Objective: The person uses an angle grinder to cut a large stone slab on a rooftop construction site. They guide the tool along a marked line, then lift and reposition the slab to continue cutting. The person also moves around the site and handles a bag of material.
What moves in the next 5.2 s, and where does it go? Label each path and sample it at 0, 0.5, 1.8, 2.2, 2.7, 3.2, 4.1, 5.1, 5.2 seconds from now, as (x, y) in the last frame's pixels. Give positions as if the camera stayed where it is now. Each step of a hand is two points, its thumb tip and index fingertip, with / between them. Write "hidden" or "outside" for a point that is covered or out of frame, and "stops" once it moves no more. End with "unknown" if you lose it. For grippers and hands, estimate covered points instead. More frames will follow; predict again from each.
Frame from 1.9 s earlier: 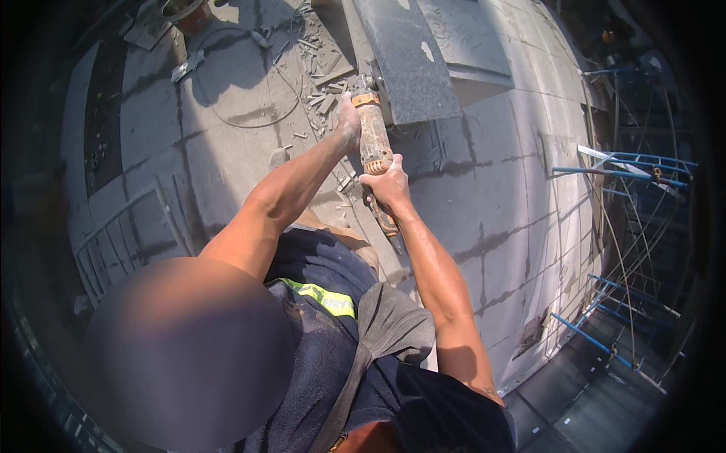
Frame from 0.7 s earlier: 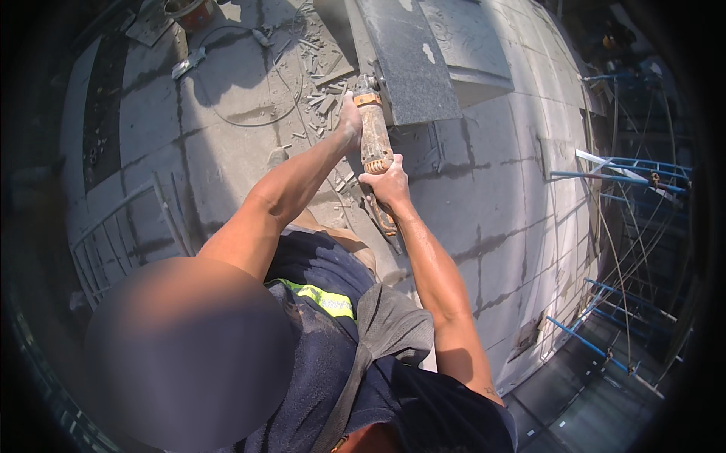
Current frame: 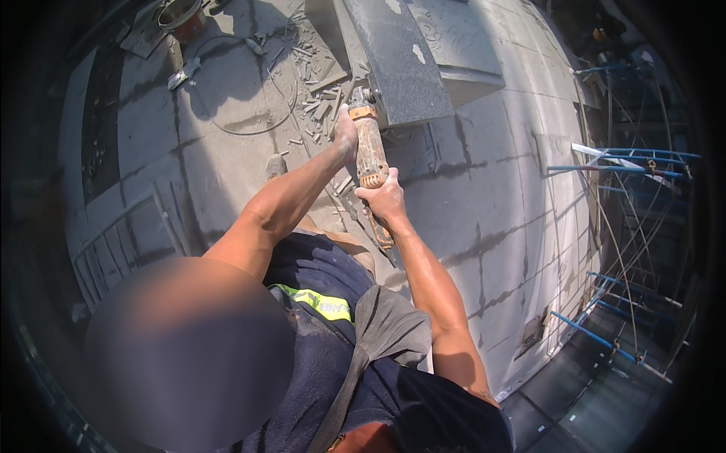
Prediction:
orange angle grinder: (369, 148) (368, 143) (370, 155) (368, 150) (369, 152) (370, 161) stops
left hand: (345, 105)/(371, 116) (345, 100)/(371, 111) (344, 111)/(370, 122) (342, 106)/(369, 117) (345, 108)/(370, 120) (346, 117)/(371, 128) stops
right hand: (357, 190)/(383, 176) (357, 184)/(382, 171) (361, 197)/(385, 182) (358, 191)/(383, 177) (360, 194)/(385, 179) (359, 203)/(384, 190) stops

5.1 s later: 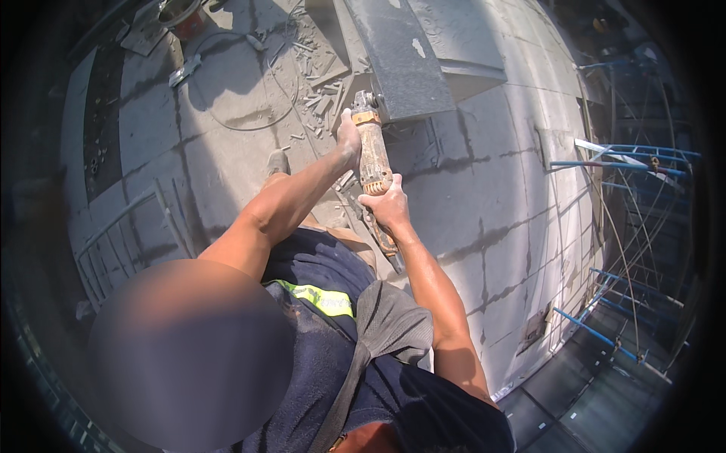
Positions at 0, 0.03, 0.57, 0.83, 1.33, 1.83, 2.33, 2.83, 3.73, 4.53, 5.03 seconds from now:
orange angle grinder: (373, 154) (374, 156) (374, 149) (372, 133) (376, 156) (375, 159) (373, 139) (375, 159) (373, 137) (375, 158) (378, 165)
left hand: (347, 107)/(373, 119) (347, 110)/(373, 122) (347, 105)/(372, 115) (347, 91)/(373, 102) (348, 111)/(375, 122) (350, 113)/(375, 125) (347, 95)/(373, 107) (350, 113)/(376, 125) unknown
right hand: (362, 194)/(387, 180) (362, 198)/(388, 183) (363, 191)/(389, 176) (360, 175)/(386, 162) (366, 198)/(390, 182) (364, 200)/(391, 184) (363, 179)/(389, 166) (366, 201)/(391, 186) (362, 178)/(389, 165) (365, 200)/(390, 185) (366, 207)/(392, 191)

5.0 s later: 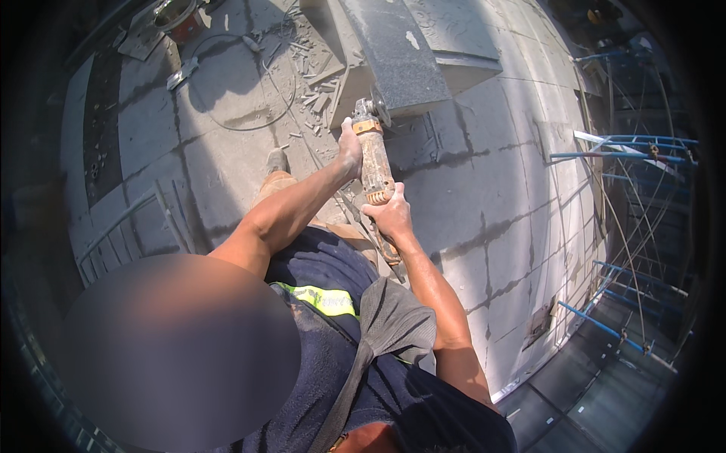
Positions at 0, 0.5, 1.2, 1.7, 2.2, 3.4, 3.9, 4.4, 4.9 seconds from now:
orange angle grinder: (375, 163) (369, 134) (371, 141) (372, 149) (371, 141) (373, 145) (373, 149) (372, 141) (374, 153)
left hand: (350, 118)/(375, 131) (345, 93)/(371, 103) (345, 96)/(370, 110) (347, 105)/(373, 118) (348, 99)/(372, 109) (348, 104)/(374, 113) (348, 106)/(373, 117) (347, 100)/(372, 109) (348, 109)/(375, 120)
right hand: (365, 206)/(391, 189) (360, 175)/(386, 161) (361, 182)/(386, 168) (364, 192)/(388, 178) (362, 182)/(388, 168) (362, 186)/(389, 172) (363, 192)/(387, 179) (364, 182)/(389, 168) (366, 196)/(389, 182)

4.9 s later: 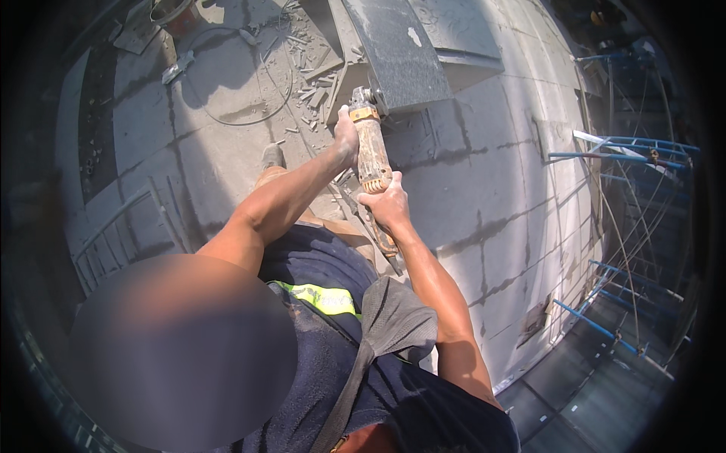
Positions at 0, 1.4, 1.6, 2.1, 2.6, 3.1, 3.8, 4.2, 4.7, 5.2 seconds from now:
right hand: (362, 195)/(385, 181) (362, 203)/(388, 187) (362, 195)/(387, 179) (361, 188)/(387, 173) (362, 201)/(388, 183) (360, 183)/(386, 167) (362, 196)/(388, 179) (359, 183)/(386, 166) (360, 189)/(385, 173) (357, 191)/(382, 174)

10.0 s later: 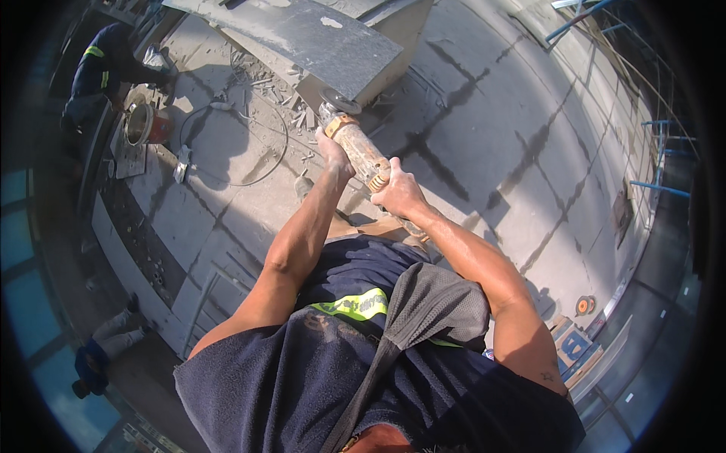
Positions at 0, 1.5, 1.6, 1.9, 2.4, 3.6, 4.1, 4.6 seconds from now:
orange angle grinder: (361, 155) (218, 290) (217, 294) (225, 326) (262, 370) outside outside (587, 432)
left hand: (320, 126)/(347, 121) (160, 314)/(180, 265) (159, 322)/(172, 272) (182, 361)/(176, 318) (233, 411)/(214, 376) outside unknown
right hand: (377, 196)/(391, 168) (329, 270)/(316, 232) (346, 240)/(333, 200) (501, 184)/(505, 179) (536, 242)/(535, 245) (506, 152)/(501, 151) (497, 238)/(473, 234) (521, 204)/(515, 203)

